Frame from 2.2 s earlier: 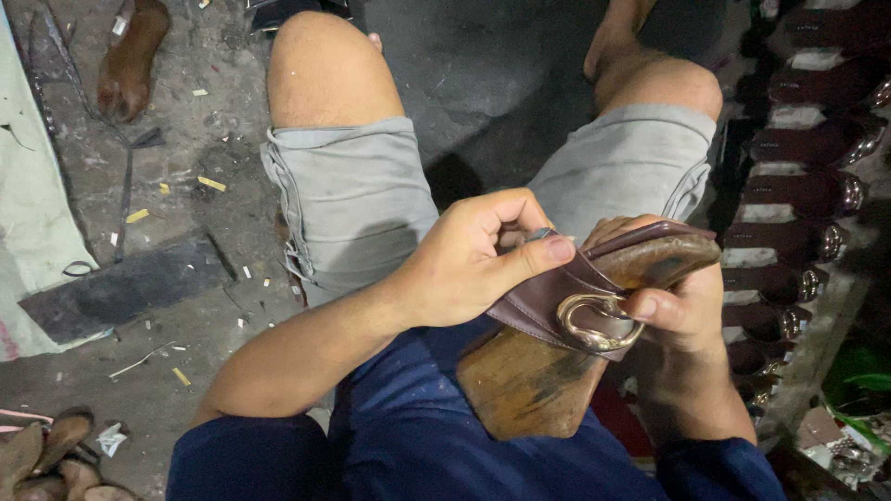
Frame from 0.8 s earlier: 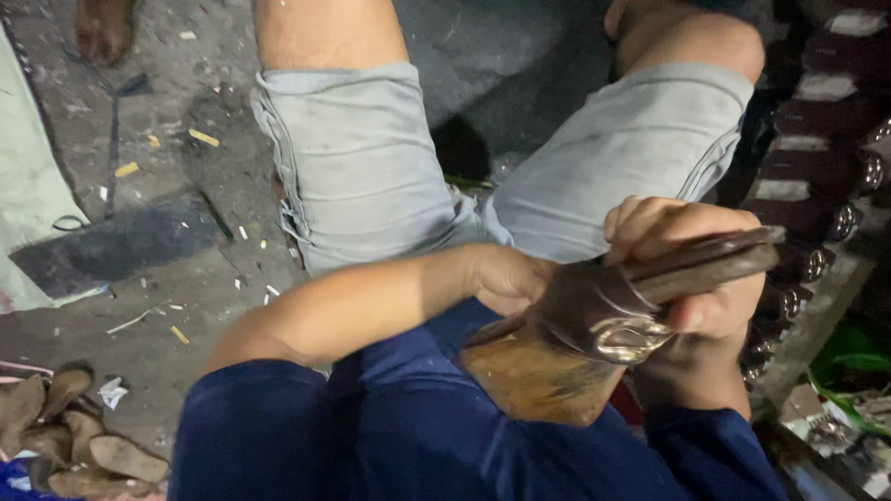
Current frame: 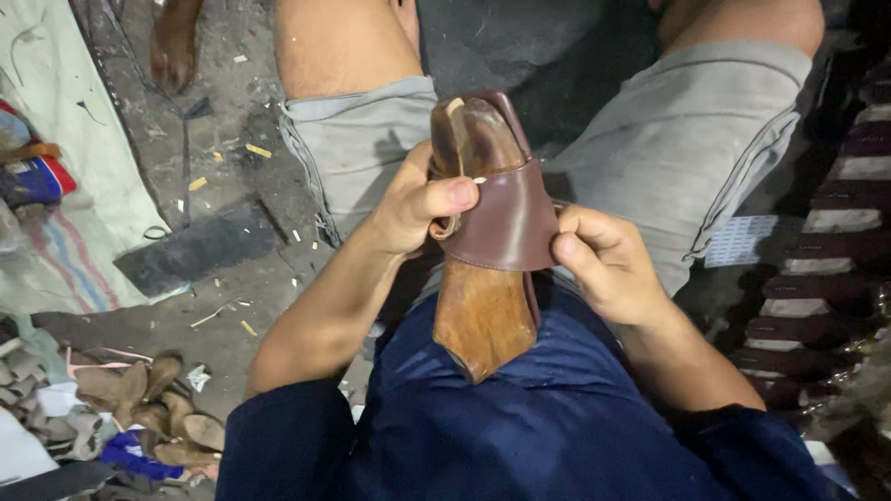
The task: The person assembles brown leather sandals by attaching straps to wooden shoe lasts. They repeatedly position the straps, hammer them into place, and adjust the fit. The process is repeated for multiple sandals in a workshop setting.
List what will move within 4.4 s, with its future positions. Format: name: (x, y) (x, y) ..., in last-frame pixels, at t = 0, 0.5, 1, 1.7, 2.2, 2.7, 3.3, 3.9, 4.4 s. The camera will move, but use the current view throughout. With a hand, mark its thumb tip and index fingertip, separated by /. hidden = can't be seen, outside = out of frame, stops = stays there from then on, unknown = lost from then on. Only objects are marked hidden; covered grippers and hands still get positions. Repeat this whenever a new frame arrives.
wooden shoe last: (484, 278) (448, 276) (458, 200) (475, 77) (449, 109) (518, 39) (498, 117) (522, 50) (535, 35)
brown sandal with gold buckle: (498, 216) (499, 282) (568, 207) (521, 106) (495, 142) (534, 89) (531, 92) (539, 85) (548, 80)
cobbler's hammer: hidden hidden hidden hidden hidden (751, 101) (695, 166) (730, 127) (789, 71)
left hand: (466, 192)/(497, 163) (490, 277)/(569, 202) (525, 182)/(547, 125) (446, 106)/(372, 18) (409, 125)/(348, 67) (429, 37)/outside (454, 25)/outside (457, 39)/(435, 10) (450, 31)/(431, 2)
right hand: (561, 239)/(558, 256) (544, 326)/(492, 287) (628, 209)/(596, 135) (578, 191)/(549, 178) (645, 105)/(650, 104) (732, 124)/(770, 85) (667, 238)/(677, 193) (650, 194)/(684, 135) (703, 188)/(767, 117)

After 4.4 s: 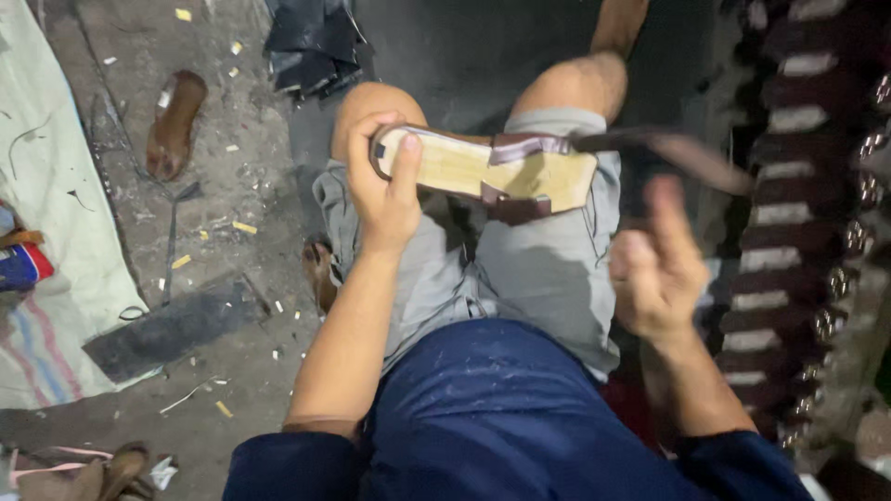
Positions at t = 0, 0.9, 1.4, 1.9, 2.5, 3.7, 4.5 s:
wooden shoe last: (473, 139) (467, 193) (470, 145) (451, 143) hidden (484, 261) (504, 320)
brown sandal with gold buckle: (487, 170) (469, 174) (483, 177) (490, 172) (529, 164) (428, 237) (409, 198)
cobbler's hammer: (657, 156) (540, 174) (652, 310) hidden hidden hidden hidden
left hand: (409, 139)/(393, 120) (410, 140)/(394, 120) (406, 141)/(392, 122) (391, 150)/(393, 120) (565, 229)/(599, 119) (284, 227)/(405, 175) (292, 180)/(420, 129)
right hand: (621, 243)/(651, 187) (565, 249)/(567, 200) (575, 279)/(576, 256) (627, 210)/(644, 193) (630, 174)/(635, 153) (522, 337)/(525, 281) (489, 302)/(489, 241)

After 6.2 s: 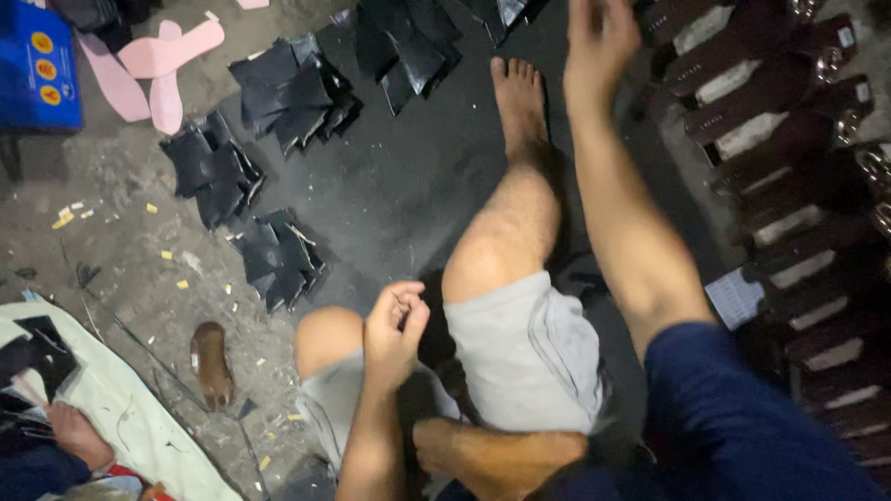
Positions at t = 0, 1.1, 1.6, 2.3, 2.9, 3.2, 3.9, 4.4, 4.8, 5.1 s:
wooden shoe last: (498, 456) (414, 412) (469, 454) (488, 423) (466, 414) (483, 425) (503, 451) (489, 453) (475, 451) (478, 454)
brown-edged sandal insole: hidden (291, 458) (380, 427) (390, 367) (366, 352) (393, 365) hidden hidden (401, 410) (398, 421)
brown leather strap with gold buckle: hidden hidden hidden (249, 292) (258, 282) (272, 276) outside (425, 440) (492, 438) (512, 409)
dark bow-shaped leather strap: hidden hidden hidden hidden (290, 311) (271, 298) stops
left hand: (425, 304)/(420, 285) outside/(349, 447) (354, 469)/(443, 448) (411, 414)/(398, 366) (383, 402)/(369, 361) (411, 417)/(391, 369) (470, 451)/(367, 370) (446, 441)/(408, 390) (434, 463)/(407, 402) (430, 476)/(402, 417)
right hand: outside outside/(441, 485) (433, 427)/(422, 403) (353, 262)/(365, 257) (286, 266)/(296, 253) (331, 254)/(324, 239) outside outside (517, 459)/(500, 409) (564, 375)/(558, 357)

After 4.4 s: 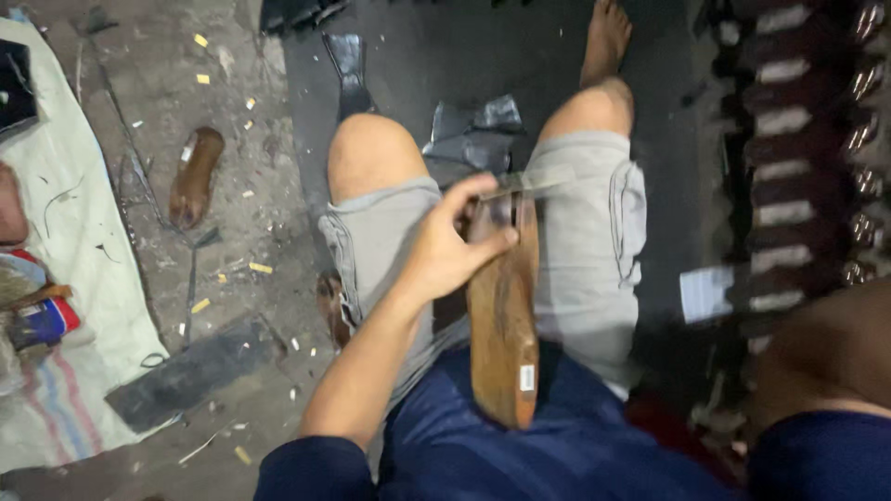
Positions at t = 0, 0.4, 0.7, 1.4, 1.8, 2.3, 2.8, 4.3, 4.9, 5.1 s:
wooden shoe last: (504, 309) (498, 291) (496, 293) (506, 323) (512, 310) (514, 311) (522, 291) (554, 339) (549, 343) (559, 333)
brown-edged sandal insole: hidden (492, 175) (493, 176) (521, 187) (524, 180) (519, 180) (532, 185) (597, 215) (586, 229) (592, 210)
brown leather strap with gold buckle: (526, 185) (588, 199) (582, 219) (496, 274) (511, 268) (514, 263) (523, 271) (547, 281) (536, 291) (554, 269)
left hand: (516, 227)/(496, 170) (507, 232)/(495, 177) (505, 236)/(491, 182) (505, 189)/(516, 185) (516, 270)/(519, 181) (514, 264)/(520, 178) (513, 278)/(519, 182) (528, 245)/(524, 249) (528, 248)/(596, 237) (534, 220)/(568, 234)
right hand: (675, 209)/(690, 147) (569, 270)/(571, 217) (611, 235)/(623, 202) (521, 281)/(527, 235) (563, 255)/(568, 222) (569, 248)/(572, 242) (577, 255)/(579, 236) (614, 261)/(587, 224) (596, 270)/(568, 248) (603, 243)/(582, 229)

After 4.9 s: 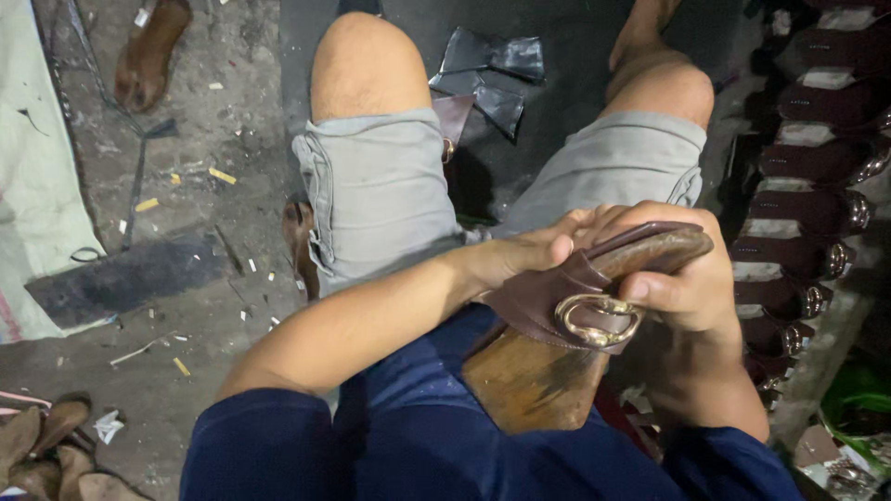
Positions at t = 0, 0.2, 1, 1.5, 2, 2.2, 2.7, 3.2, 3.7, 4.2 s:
wooden shoe last: (560, 351) (564, 332) (575, 376) (481, 277) (466, 300) (430, 294) (473, 273) (508, 255) (482, 108) (502, 108)
brown-edged sandal insole: (633, 234) (637, 207) (668, 273) (527, 132) (464, 210) (469, 292) (524, 221) (547, 217) (507, 145) (514, 148)
brown leather strap with gold buckle: (574, 306) (590, 275) (606, 333) (499, 230) (475, 289) (471, 355) (523, 225) (528, 219) (543, 145) (558, 151)
left hand: (563, 243)/(631, 237) (568, 204)/(593, 222) (588, 332)/(630, 337) (501, 198)/(510, 195) (434, 275)/(481, 227) (419, 317)/(514, 291) (491, 192)/(508, 168) (528, 176)/(547, 154) (464, 114)/(414, 63) (460, 119)/(424, 71)
right hand: (640, 290)/(607, 250) (647, 252)/(618, 225) (675, 324)/(643, 264) (582, 205)/(544, 204) (513, 287)/(508, 300) (519, 342)/(477, 309) (596, 227)/(566, 179) (598, 196)/(573, 184) (658, 195)/(650, 201) (614, 171)/(633, 161)

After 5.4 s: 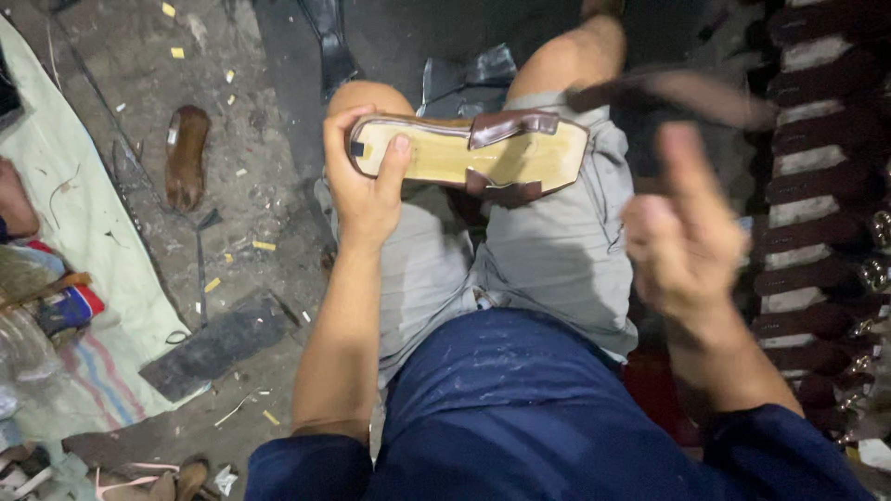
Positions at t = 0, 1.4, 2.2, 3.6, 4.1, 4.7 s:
wooden shoe last: (452, 122) (441, 142) (444, 178) (434, 122) (416, 127) (454, 212)
cobbler's hammer: (668, 109) (562, 162) (598, 201) (535, 159) hidden hidden
brown-edged sandal insole: (466, 156) (446, 164) (457, 148) (438, 153) (446, 162) (309, 132)
brown leather strap with gold buckle: (510, 153) (496, 168) (502, 161) (494, 159) (460, 172) (412, 190)
left hand: (403, 143)/(369, 117) (398, 144)/(366, 120) (390, 117)/(363, 97) (384, 130)/(351, 103) (523, 191)/(550, 98) (350, 209)/(388, 97)
right hand: (650, 201)/(673, 136) (583, 231)/(582, 180) (603, 261)/(624, 215) (563, 212)/(557, 180) (601, 164)/(610, 146) (489, 269)/(507, 187)

